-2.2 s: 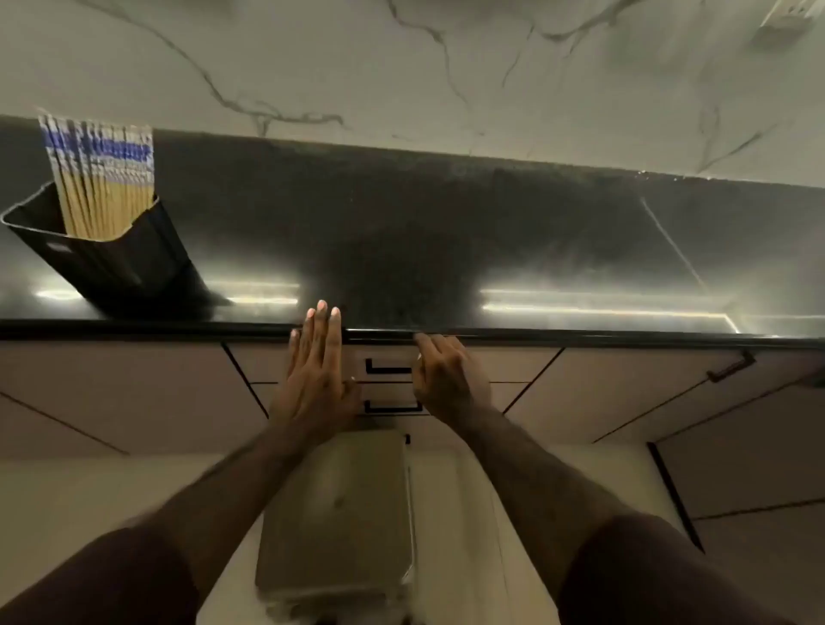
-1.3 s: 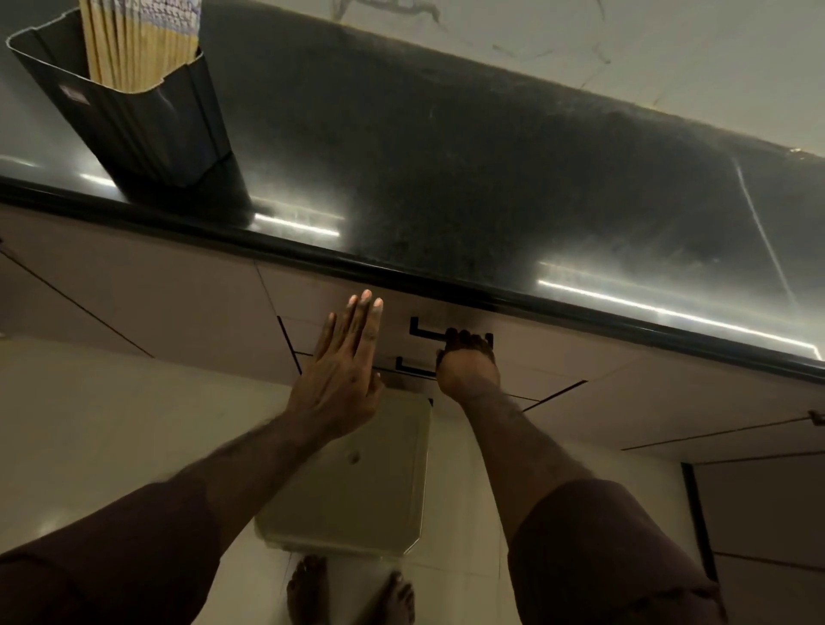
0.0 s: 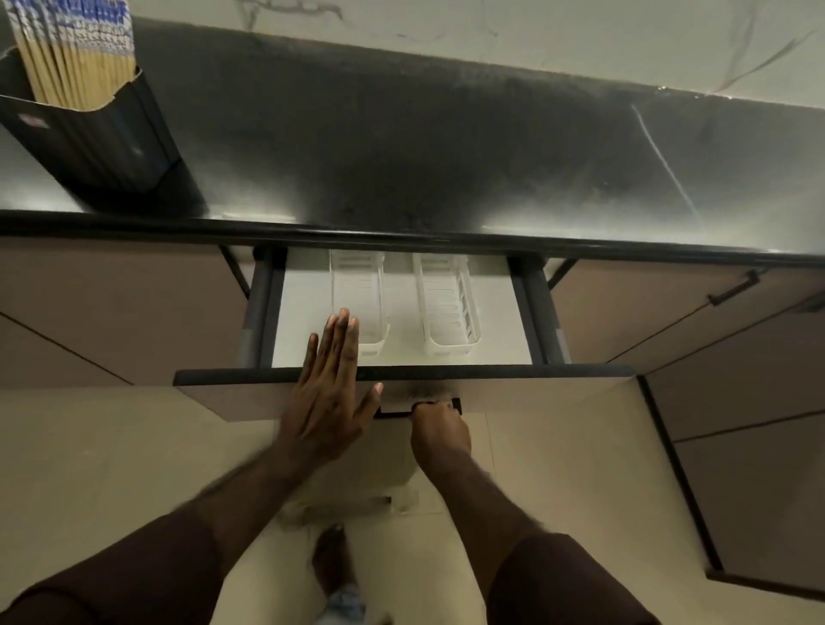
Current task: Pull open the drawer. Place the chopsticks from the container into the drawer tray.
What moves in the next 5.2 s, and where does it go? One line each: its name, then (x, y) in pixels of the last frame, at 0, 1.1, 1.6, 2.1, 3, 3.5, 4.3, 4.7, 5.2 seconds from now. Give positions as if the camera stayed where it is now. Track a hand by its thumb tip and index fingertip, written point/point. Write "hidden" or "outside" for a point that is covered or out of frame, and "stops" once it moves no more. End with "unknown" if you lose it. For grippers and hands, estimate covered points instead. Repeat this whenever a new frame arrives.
kitchen drawer with black handle: (404, 341) (408, 379) (429, 355) stops
bunch of blue-topped wooden chopsticks: hidden hidden hidden hidden hidden outside (11, 32) outside outside
left hand: (379, 385)/(352, 321) (380, 483)/(343, 410) (367, 494)/(323, 408) (131, 413)/(30, 296) outside outside (29, 7)/(25, 8) outside outside
right hand: (416, 424)/(414, 415) (419, 540)/(426, 537) (428, 466)/(438, 436) (209, 352)/(248, 335) outside outside (23, 19)/(44, 16) (5, 17)/(29, 14) outside

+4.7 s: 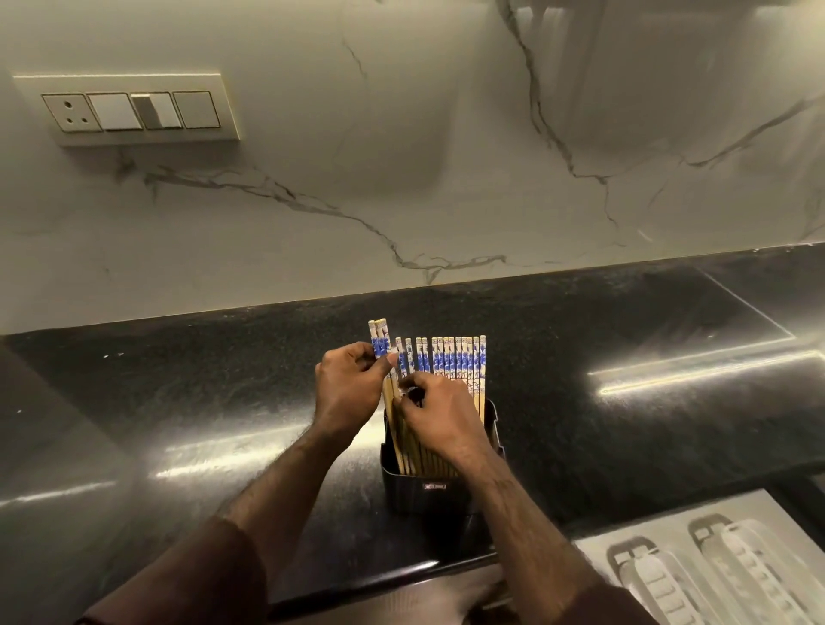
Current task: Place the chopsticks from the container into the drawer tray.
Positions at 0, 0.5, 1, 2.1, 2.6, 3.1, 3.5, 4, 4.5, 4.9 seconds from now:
bunch of blue-topped wooden chopsticks: (392, 390) (421, 343) (494, 416) outside outside outside outside outside outside outside
left hand: (393, 356)/(394, 353) (403, 277)/(402, 275) (449, 289)/(453, 291) outside outside (763, 602)/outside (711, 589)/(723, 611) (730, 611)/(715, 615) (730, 613)/(714, 615) (733, 609)/(741, 620)
right hand: (398, 394)/(399, 378) (433, 377)/(419, 371) (508, 483)/(477, 469) outside outside outside outside outside outside outside

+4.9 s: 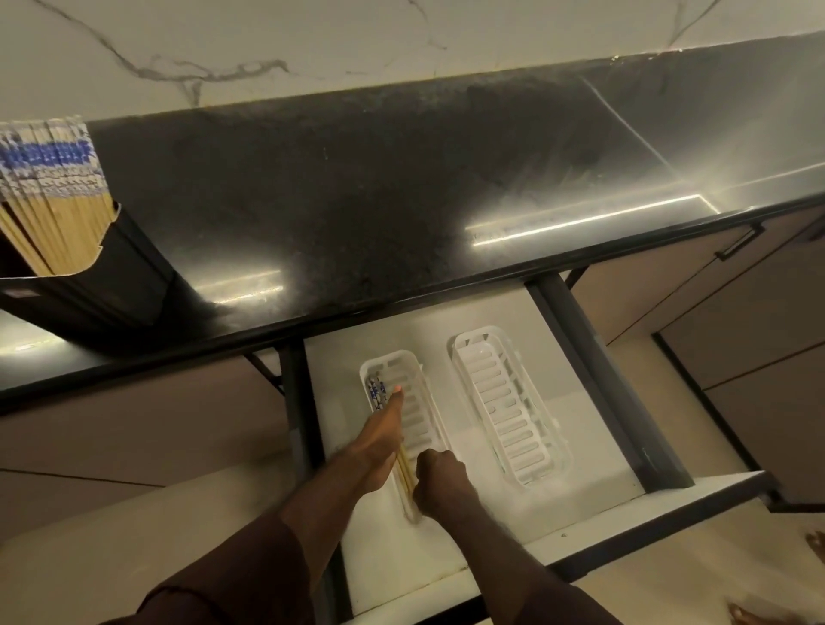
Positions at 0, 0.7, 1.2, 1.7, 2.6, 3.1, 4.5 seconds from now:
bunch of blue-topped wooden chopsticks: hidden hidden hidden outside (8, 216) outside (404, 528)
left hand: (401, 391)/(419, 401) (109, 227)/(134, 228) outside outside outside outside (318, 330)/(344, 324)
right hand: (422, 483)/(419, 474) (179, 287)/(200, 274) outside outside (7, 198)/(20, 194) outside (480, 607)/(457, 623)

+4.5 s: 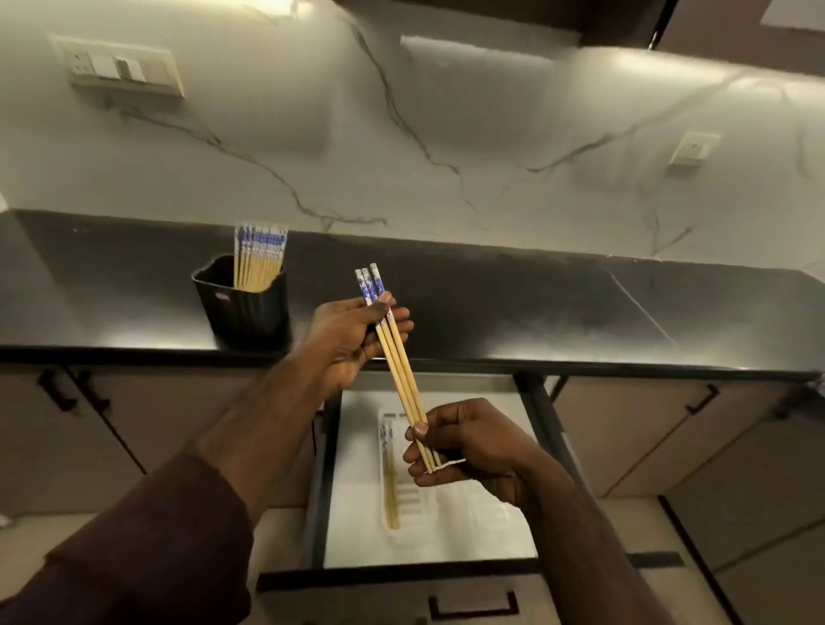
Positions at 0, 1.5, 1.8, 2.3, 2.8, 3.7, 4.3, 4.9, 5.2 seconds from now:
bunch of blue-topped wooden chopsticks: (400, 366) (402, 467) (402, 471) (399, 472) (397, 471) (398, 465) hidden hidden hidden
left hand: (387, 301)/(395, 306) (408, 448)/(413, 437) (413, 454)/(419, 445) (421, 458)/(412, 463) (417, 454)/(414, 463) (366, 344)/(375, 343) (148, 262)/(162, 257) (159, 226)/(166, 222) (215, 224)/(220, 218)
right hand: (420, 434)/(408, 442) (407, 495)/(411, 500) (408, 498)/(410, 500) unknown

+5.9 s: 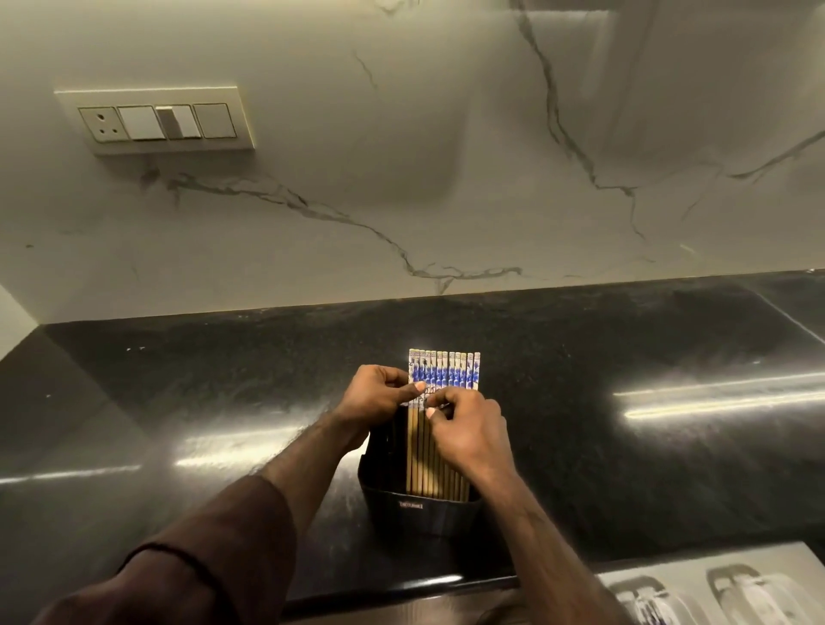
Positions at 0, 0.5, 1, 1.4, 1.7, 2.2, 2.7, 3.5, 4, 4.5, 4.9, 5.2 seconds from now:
bunch of blue-topped wooden chopsticks: (418, 423) (392, 406) (356, 467) outside outside outside outside outside outside outside outside outside
left hand: (426, 386)/(425, 395) (396, 363)/(402, 360) (354, 346)/(362, 327) outside outside outside outside outside outside outside outside outside
right hand: (431, 406)/(429, 393) (392, 398)/(395, 372) (382, 553)/(360, 544) outside outside outside outside outside outside outside outside outside

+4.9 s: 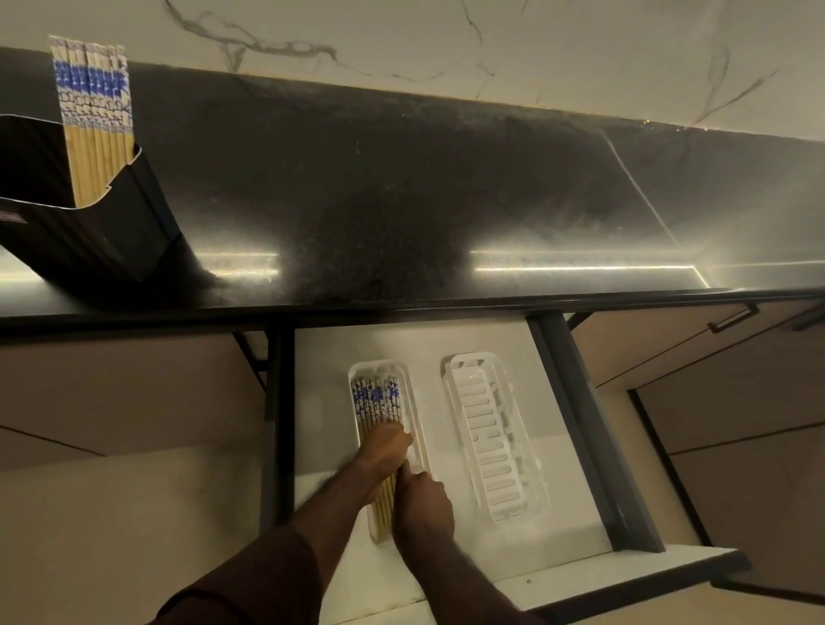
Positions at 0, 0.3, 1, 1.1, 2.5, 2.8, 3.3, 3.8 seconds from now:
bunch of blue-topped wooden chopsticks: hidden hidden hidden hidden (56, 134) (59, 133) (15, 94) outside
left hand: (408, 438)/(417, 445) (401, 434)/(411, 443) (301, 359)/(315, 340) (203, 315)/(215, 297) (67, 72)/(74, 37) (79, 74)/(87, 41) (18, 2)/outside outside
right hand: (395, 483)/(398, 474) (410, 467)/(413, 456) (358, 359)/(358, 329) (266, 304)/(275, 269) (69, 84)/(82, 79) (73, 96)/(85, 92) (33, 89)/(47, 89) outside

